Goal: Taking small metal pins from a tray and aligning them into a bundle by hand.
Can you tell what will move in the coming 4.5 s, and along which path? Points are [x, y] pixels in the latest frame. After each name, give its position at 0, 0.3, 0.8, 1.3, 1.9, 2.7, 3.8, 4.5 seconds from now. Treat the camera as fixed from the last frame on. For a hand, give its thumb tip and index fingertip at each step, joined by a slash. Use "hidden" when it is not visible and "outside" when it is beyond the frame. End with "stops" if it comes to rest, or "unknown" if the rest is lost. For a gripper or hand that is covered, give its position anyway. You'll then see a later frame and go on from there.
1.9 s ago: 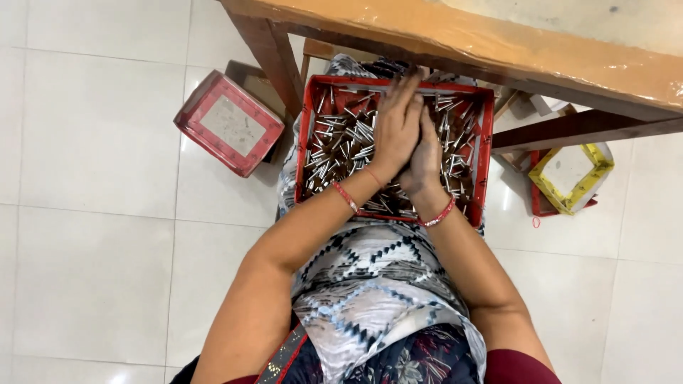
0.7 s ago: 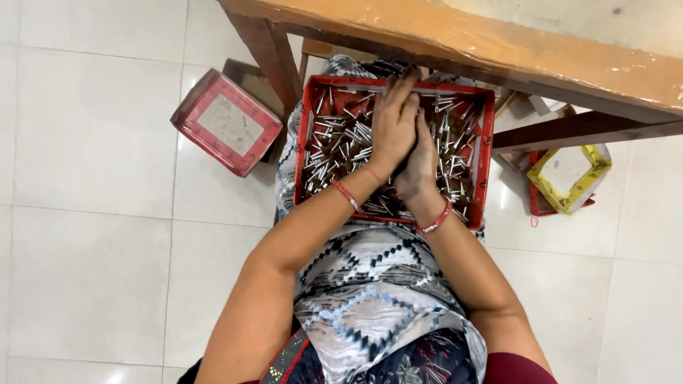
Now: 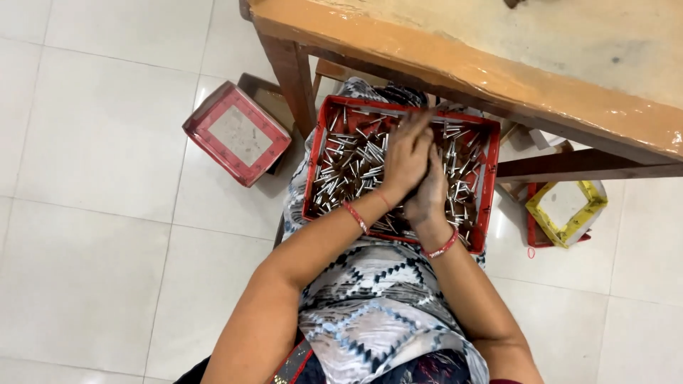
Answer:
left hand: [439, 140]/[443, 117] [436, 137]/[439, 113] [431, 134]/[434, 112] [441, 135]/[445, 114] [440, 132]/[444, 111] [422, 141]/[427, 120] [418, 128]/[422, 107] [407, 122]/[411, 101]
right hand: [444, 146]/[426, 132] [446, 145]/[429, 129] [439, 144]/[426, 127] [450, 147]/[434, 132] [445, 134]/[433, 115] [427, 143]/[409, 131] [423, 129]/[402, 115] [415, 130]/[399, 120]

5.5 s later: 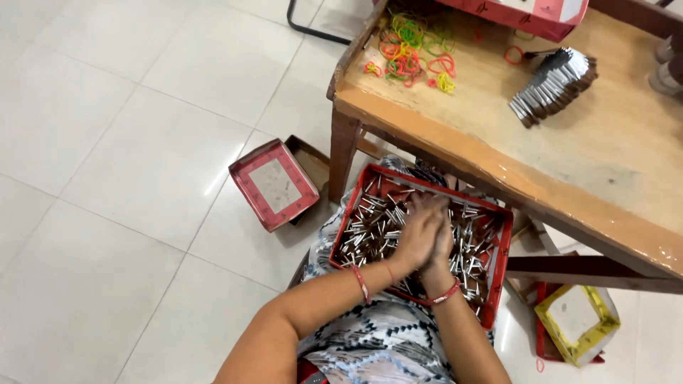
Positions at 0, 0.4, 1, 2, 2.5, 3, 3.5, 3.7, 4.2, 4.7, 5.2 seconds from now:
bundle of small metal pins: hidden [419, 256] hidden hidden hidden hidden [422, 236] [424, 243] hidden hidden hidden
left hand: [436, 209]/[441, 192] [440, 210]/[447, 196] [442, 218]/[447, 202] [443, 214]/[450, 195] [439, 217]/[446, 199] [443, 219]/[448, 205] [416, 210]/[438, 197] [409, 216]/[444, 205] [425, 231]/[446, 212] [433, 218]/[440, 202] [440, 208]/[447, 190]
right hand: [442, 215]/[429, 201] [446, 215]/[429, 204] [446, 216]/[430, 199] [452, 215]/[434, 198] [447, 220]/[433, 203] [449, 223]/[435, 207] [445, 236]/[437, 222] [457, 243]/[434, 219] [440, 233]/[433, 210] [442, 226]/[426, 211] [448, 210]/[431, 193]

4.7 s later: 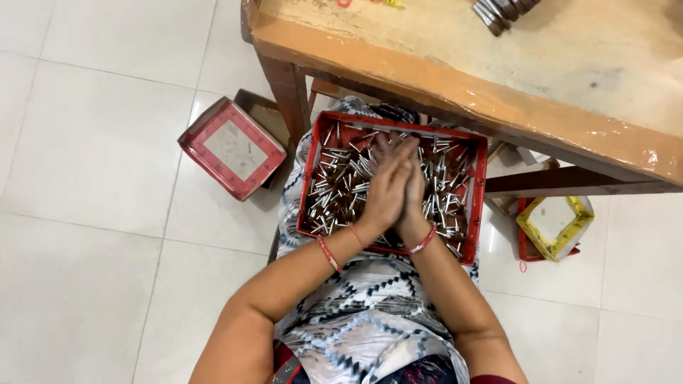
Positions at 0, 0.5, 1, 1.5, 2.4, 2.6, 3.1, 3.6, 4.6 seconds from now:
bundle of small metal pins: hidden hidden hidden hidden [391, 190] [388, 187] [388, 189] [401, 193] [418, 206]
left hand: [398, 149]/[403, 128] [402, 136]/[408, 113] [415, 125]/[418, 104] [416, 138]/[420, 117] [402, 137]/[406, 115] [405, 139]/[407, 117] [405, 140]/[409, 118] [420, 147]/[425, 124] [451, 157]/[458, 138]
right hand: [410, 154]/[392, 141] [413, 136]/[394, 119] [425, 130]/[406, 112] [424, 138]/[405, 125] [408, 142]/[390, 131] [410, 145]/[397, 136] [410, 148]/[394, 138] [426, 152]/[409, 141] [452, 165]/[435, 147]

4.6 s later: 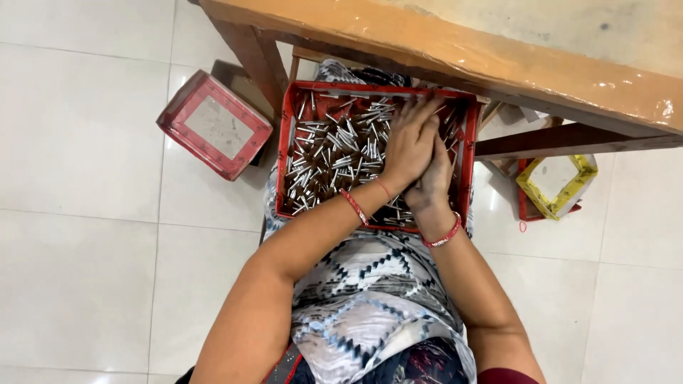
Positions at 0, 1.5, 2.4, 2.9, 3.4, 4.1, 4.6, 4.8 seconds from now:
left hand: [445, 131]/[452, 109] [459, 154]/[467, 129] [444, 142]/[447, 114] [439, 140]/[444, 115] [441, 146]/[445, 121] [441, 157]/[445, 131] [423, 125]/[424, 98] [440, 145]/[445, 119]
right hand: [446, 139]/[428, 120] [459, 155]/[447, 130] [456, 149]/[441, 128] [446, 149]/[432, 129] [444, 151]/[429, 128] [435, 150]/[418, 135] [438, 143]/[426, 122] [444, 138]/[427, 117]

